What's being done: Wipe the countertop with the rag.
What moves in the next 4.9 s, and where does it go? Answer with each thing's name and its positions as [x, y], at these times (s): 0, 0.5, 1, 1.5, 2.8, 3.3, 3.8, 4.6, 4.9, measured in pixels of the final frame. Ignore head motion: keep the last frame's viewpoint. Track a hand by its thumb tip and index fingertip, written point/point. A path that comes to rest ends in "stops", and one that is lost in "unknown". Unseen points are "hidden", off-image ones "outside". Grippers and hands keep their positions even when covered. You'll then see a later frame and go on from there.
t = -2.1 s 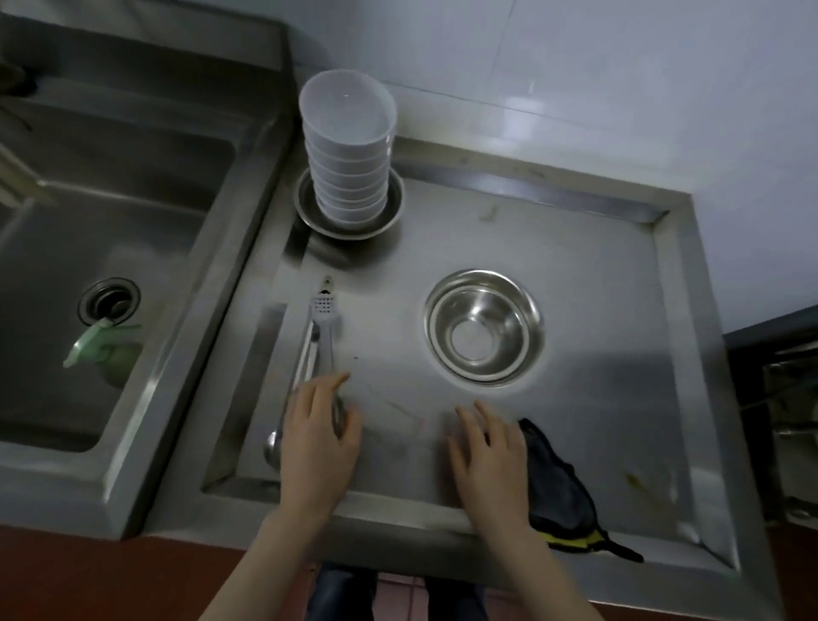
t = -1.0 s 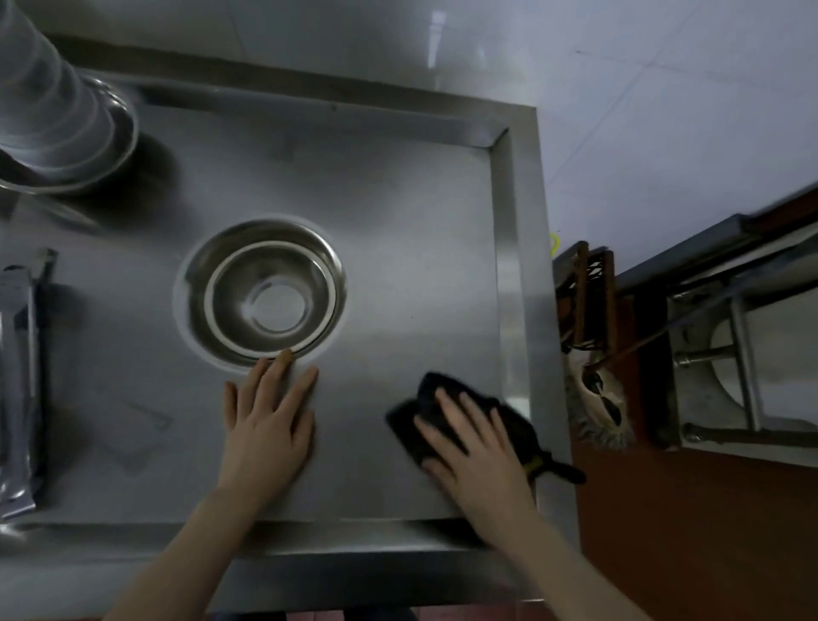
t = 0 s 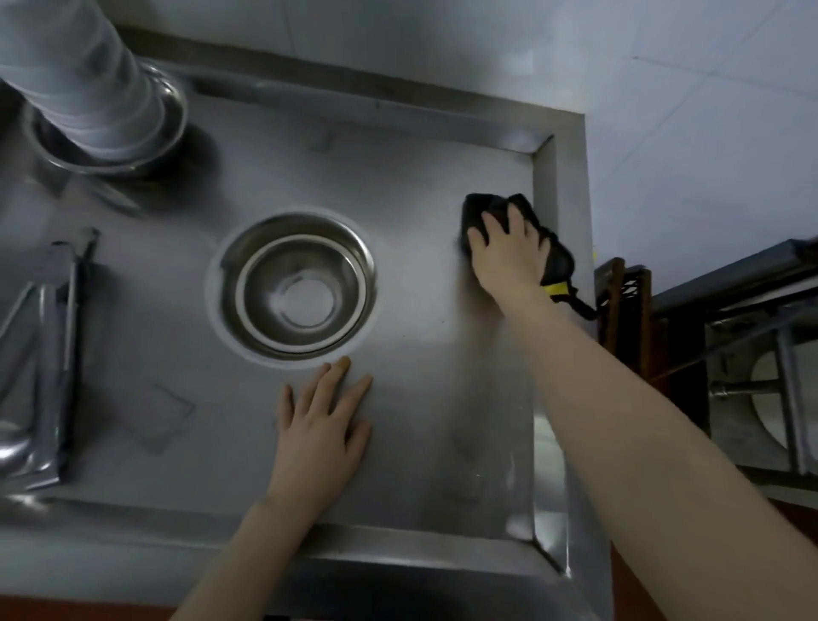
black and yellow rag: [515, 239] [545, 460] [243, 554] [294, 547] [462, 342] [462, 342] [462, 342] [462, 342] [457, 374]
steel basin with stack of white bowls: [87, 83] [87, 83] [87, 83] [87, 83] [88, 84] [157, 108] [333, 130] [441, 146] [441, 146]
left hand: [363, 423]/[362, 382] [273, 533]/[285, 492] outside/[122, 556] [95, 614]/[134, 567] [69, 160]/[26, 111] [106, 163]/[94, 111] [272, 169]/[273, 113] [335, 186]/[328, 141] [168, 276]/[145, 225]
right hand: [471, 230]/[482, 216] [495, 475]/[505, 437] [170, 592]/[201, 538] [218, 575]/[252, 534] [144, 138]/[165, 107] [210, 150]/[207, 112] [366, 180]/[370, 155] [451, 227]/[471, 181] [403, 380]/[417, 335]

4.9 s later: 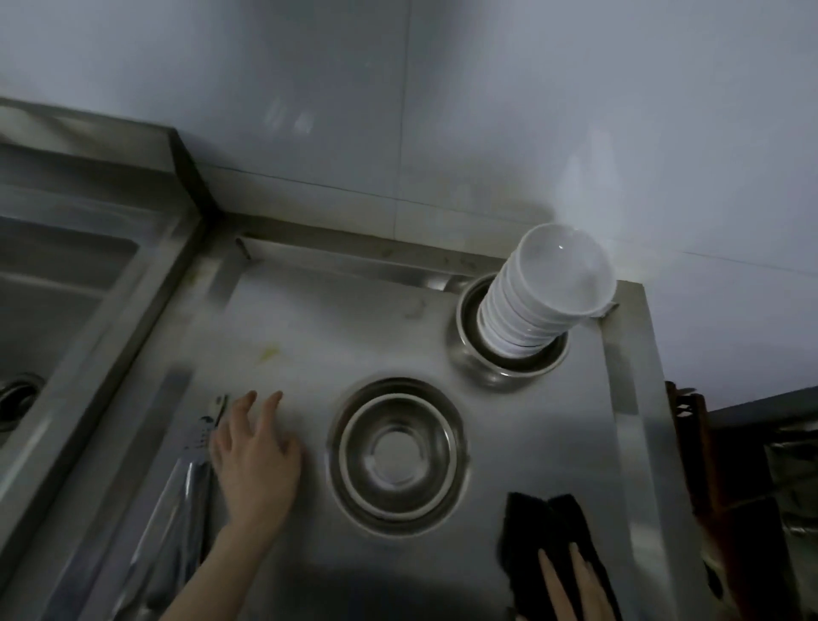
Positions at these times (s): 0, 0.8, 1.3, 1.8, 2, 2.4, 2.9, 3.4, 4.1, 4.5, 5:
black and yellow rag: [552, 553] [294, 367] [247, 341] [207, 341] [235, 264] [394, 273] [342, 260] [251, 289] [293, 351] [312, 361] [341, 339]
left hand: [288, 450]/[273, 402] [148, 382]/[150, 355] [140, 297]/[147, 278] [137, 293]/[142, 266] [149, 302]/[150, 277] [198, 330]/[194, 298] [189, 304]/[196, 293] [178, 310]/[191, 294] [164, 347]/[175, 325] [161, 347]/[173, 329] [124, 447]/[138, 428]
right hand: [511, 572]/[517, 518] [258, 383]/[269, 355] [212, 355]/[208, 321] [161, 360]/[157, 323] [202, 265]/[219, 250] [371, 281]/[377, 256] [330, 273]/[325, 245] [224, 299]/[223, 267] [275, 362]/[271, 334] [288, 371]/[295, 341] [310, 341]/[327, 314]

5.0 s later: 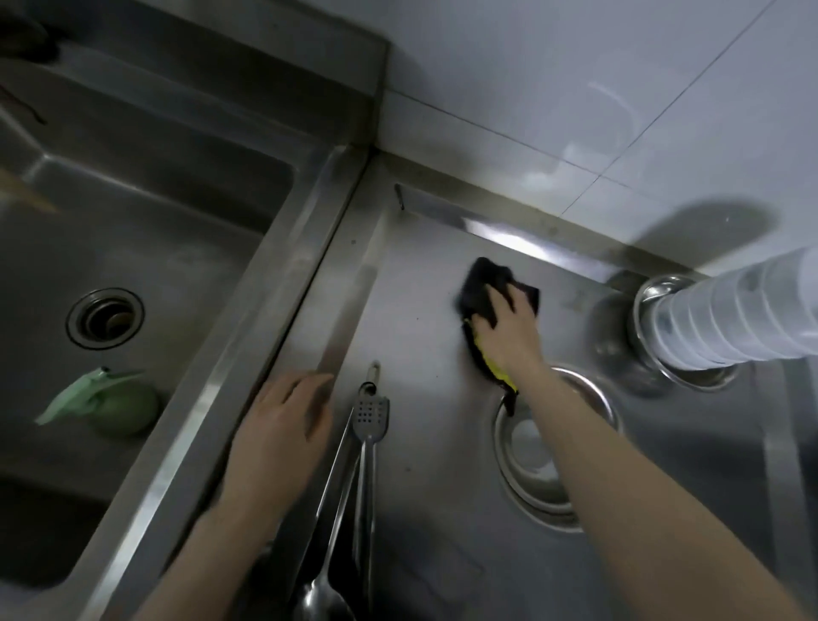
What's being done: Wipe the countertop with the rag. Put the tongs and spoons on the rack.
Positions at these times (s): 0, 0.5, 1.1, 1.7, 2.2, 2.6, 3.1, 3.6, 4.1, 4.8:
black and yellow rag: [498, 318] [461, 357] [461, 357] [461, 357] hidden hidden hidden hidden hidden hidden
bunch of metal tongs and spoons: [345, 506] [348, 487] [358, 483] [259, 473] hidden hidden hidden hidden hidden hidden
left hand: [329, 406]/[327, 384] [345, 542]/[328, 471] [359, 554]/[354, 500] outside unknown
right hand: [476, 315]/[490, 288] [372, 511]/[380, 481] [376, 541]/[383, 528] outside unknown

